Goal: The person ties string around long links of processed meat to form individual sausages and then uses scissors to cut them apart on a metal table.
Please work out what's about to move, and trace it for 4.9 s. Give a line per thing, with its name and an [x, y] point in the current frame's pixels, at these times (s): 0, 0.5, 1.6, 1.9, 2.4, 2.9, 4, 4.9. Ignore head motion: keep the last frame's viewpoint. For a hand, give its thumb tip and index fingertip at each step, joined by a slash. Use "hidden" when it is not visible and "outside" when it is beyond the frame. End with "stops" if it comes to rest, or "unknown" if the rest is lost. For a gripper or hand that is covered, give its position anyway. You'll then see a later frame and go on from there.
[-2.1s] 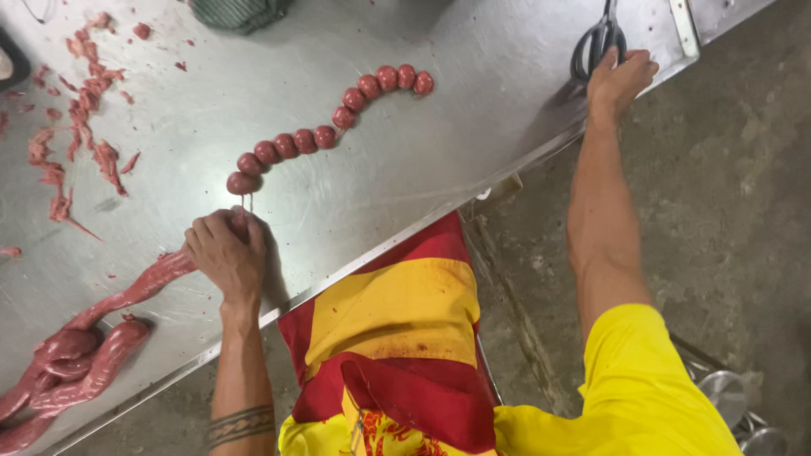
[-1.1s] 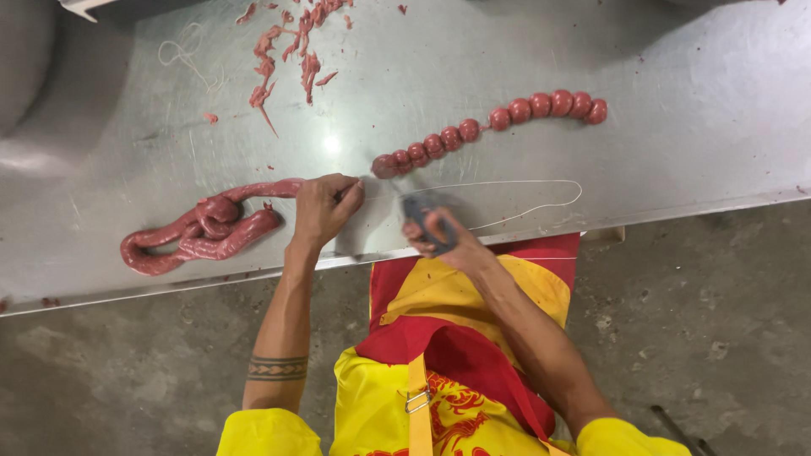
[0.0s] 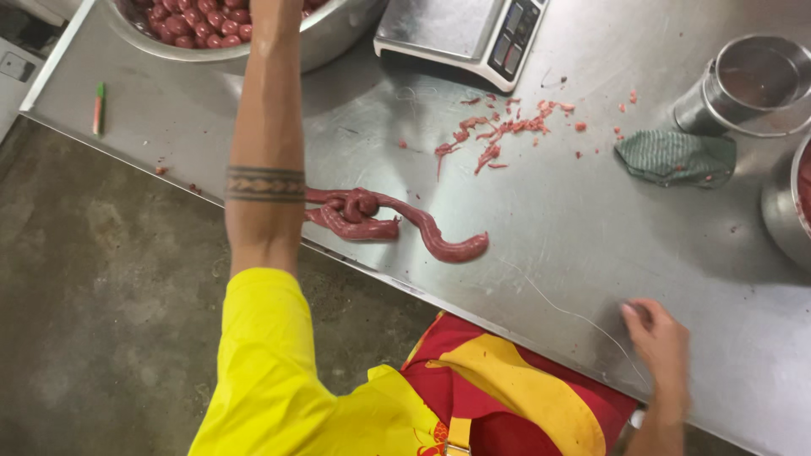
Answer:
long stuffed sausage casing: [374, 205] [389, 184] [504, 157] [517, 154] [505, 159] [521, 152] [509, 164] [509, 176]
white tying string: [577, 317] [577, 317] [577, 317] [600, 322] [625, 349] [586, 402] [527, 345] [543, 357]
left hand: [375, 13]/outside [374, 214]/[360, 181] unknown
right hand: [625, 308]/[633, 304] [462, 260]/[471, 248] [667, 319]/[703, 299] [674, 318]/[701, 307] [690, 375]/[705, 351] outside/[638, 448] [589, 377]/[585, 362] [627, 426]/[621, 422]

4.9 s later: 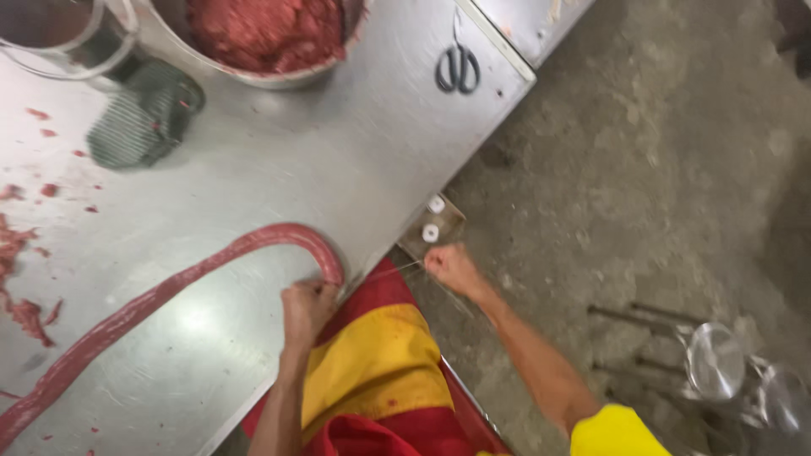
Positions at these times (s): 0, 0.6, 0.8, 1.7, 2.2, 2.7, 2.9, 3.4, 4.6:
long stuffed sausage casing: [139, 308] [109, 314] [109, 328] [100, 346] [91, 354] [91, 354] [91, 354] [56, 405] [89, 363]
white tying string: [387, 272] [346, 272] [370, 294] [388, 258] [395, 245] [383, 237] [387, 238] [397, 234] hidden
left hand: [326, 280]/[325, 295] [340, 273]/[330, 269] [350, 273]/[341, 273] [313, 279]/[319, 280] [84, 60]/[87, 67] [49, 75]/[51, 76] outside [312, 254]/[292, 225] [361, 246]/[356, 211]
right hand: [426, 265]/[424, 266] [367, 303]/[357, 288] [388, 302]/[379, 298] [425, 234]/[423, 235] [407, 204]/[402, 203] [398, 200]/[392, 198] [401, 204]/[393, 201] [417, 212]/[414, 209] [375, 231]/[377, 229]

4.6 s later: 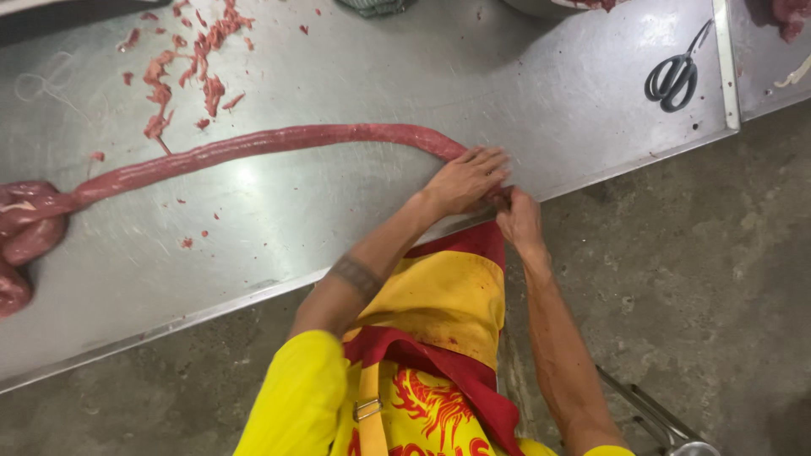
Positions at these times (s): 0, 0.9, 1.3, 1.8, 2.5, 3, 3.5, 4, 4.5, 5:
long stuffed sausage casing: [234, 148] [252, 143] [207, 159] [187, 162] [212, 181] [203, 189] [245, 171] [258, 211] [274, 246] [258, 253]
white tying string: hidden hidden hidden hidden [556, 218] [563, 203] [594, 223] hidden hidden hidden
left hand: [480, 200]/[499, 166] [518, 180]/[511, 179] [472, 179]/[479, 174] [428, 174]/[433, 167] [366, 179]/[359, 183] [304, 171]/[296, 178] [255, 159]/[245, 167] [174, 211]/[169, 231] [249, 197]/[191, 168] unknown
right hand: [499, 195]/[500, 194] [524, 186]/[518, 180] [527, 187]/[519, 180] [536, 183]/[526, 181] [627, 183]/[619, 179] [654, 187]/[648, 188] [627, 169]/[622, 170] [585, 135]/[578, 138] [531, 142]/[527, 141] [538, 145]/[532, 145]

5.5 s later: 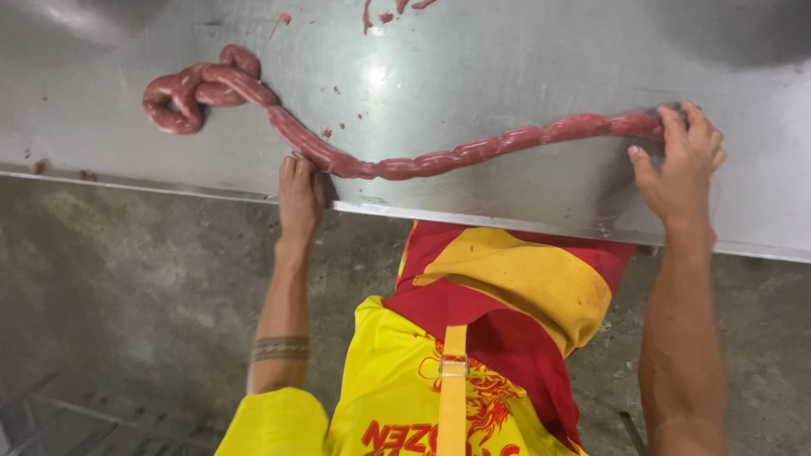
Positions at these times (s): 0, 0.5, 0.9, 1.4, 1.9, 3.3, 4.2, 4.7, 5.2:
long stuffed sausage casing: [367, 170] [390, 179] [397, 152] [368, 206] [411, 198] [395, 197] [358, 196] [358, 195] [372, 202]
white tying string: hidden hidden hidden [647, 187] hidden [677, 155] [630, 243] [571, 257] [628, 155]
left hand: [322, 176]/[314, 167] [390, 51]/[382, 44] [395, 167]/[388, 169] [426, 178]/[423, 164] [455, 185]/[442, 151] [606, 122]/[641, 59] [578, 127]/[602, 135] [571, 128]/[586, 131] [563, 127]/[602, 75]
right hand: [640, 159]/[669, 124] [652, 167]/[680, 131] [633, 123]/[643, 106] [394, 175]/[392, 132] [632, 116]/[672, 71] [712, 169]/[781, 145] [717, 361]/[708, 349] [600, 398]/[596, 402] [674, 159]/[718, 139]

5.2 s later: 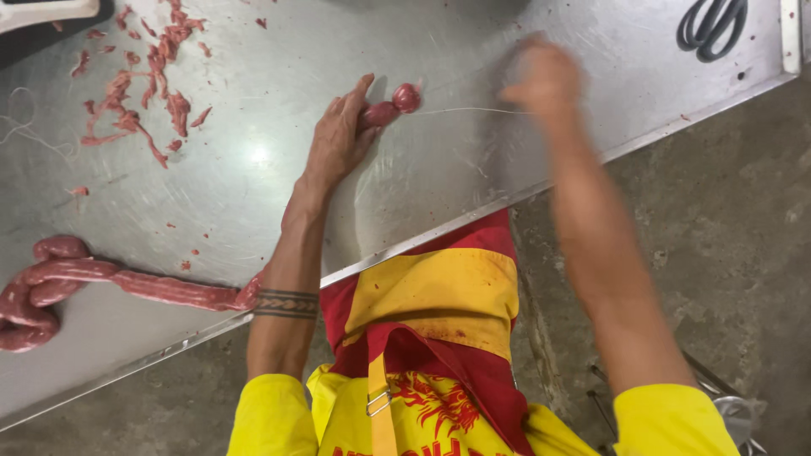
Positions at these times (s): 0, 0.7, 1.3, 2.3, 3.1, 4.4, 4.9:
long stuffed sausage casing: [234, 299] [237, 292] [215, 302] [228, 292] [237, 291] [226, 285] [227, 265]
white tying string: [469, 109] [454, 168] [487, 176] [401, 207] [535, 215] [408, 116] [408, 116]
left hand: [378, 130]/[372, 74] [372, 116]/[369, 94] [355, 137]/[363, 120] [374, 170]/[379, 153] [372, 108]/[368, 90] [303, 187]/[300, 181] [272, 235]/[287, 212]
right hand: [503, 95]/[527, 59] [499, 212]/[502, 183] [594, 229]/[585, 218] [400, 162]/[403, 158] [601, 220]/[597, 206] [402, 89]/[383, 68] [280, 241]/[252, 201]

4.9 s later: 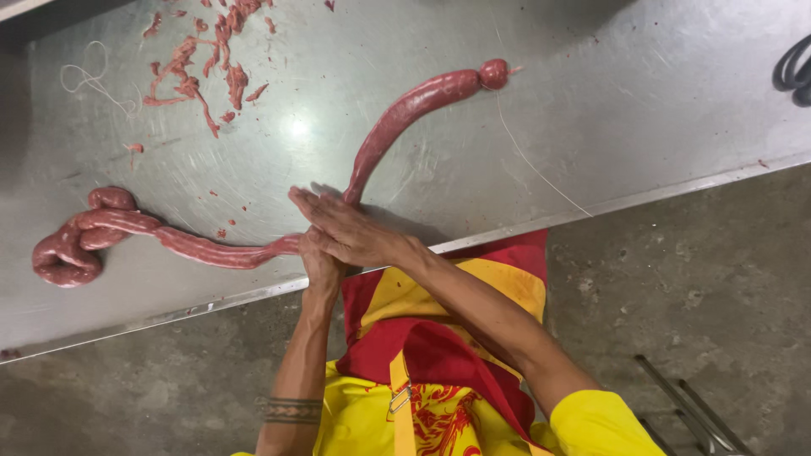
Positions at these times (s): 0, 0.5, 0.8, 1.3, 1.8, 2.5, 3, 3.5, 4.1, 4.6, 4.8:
long stuffed sausage casing: [272, 250] [289, 244] [297, 251] [283, 241] [301, 249] [287, 253] [279, 262] [290, 252] [285, 244] [296, 255] [288, 253]
white tying string: [532, 165] [532, 165] [593, 162] [555, 223] [586, 128] [547, 239] [529, 228] [532, 132] [535, 239] [480, 158] [478, 226]
left hand: [320, 226]/[336, 205] [383, 200]/[376, 173] [481, 110]/[510, 98] [478, 93]/[492, 90] [462, 109]/[468, 41] [452, 101]/[472, 80] [454, 119]/[469, 115] [442, 124]/[437, 72] [443, 116]/[464, 105] [428, 152]/[414, 102] [412, 141]/[407, 121]
right hand: [327, 234]/[306, 189] [533, 117]/[549, 102] [649, 202]/[650, 199] [624, 381]/[620, 375] [605, 98]/[650, 61] [635, 389]/[626, 376] [620, 384]/[628, 361] [548, 101]/[565, 86] [627, 390]/[619, 384] [501, 124]/[510, 109] [529, 310]/[524, 282]

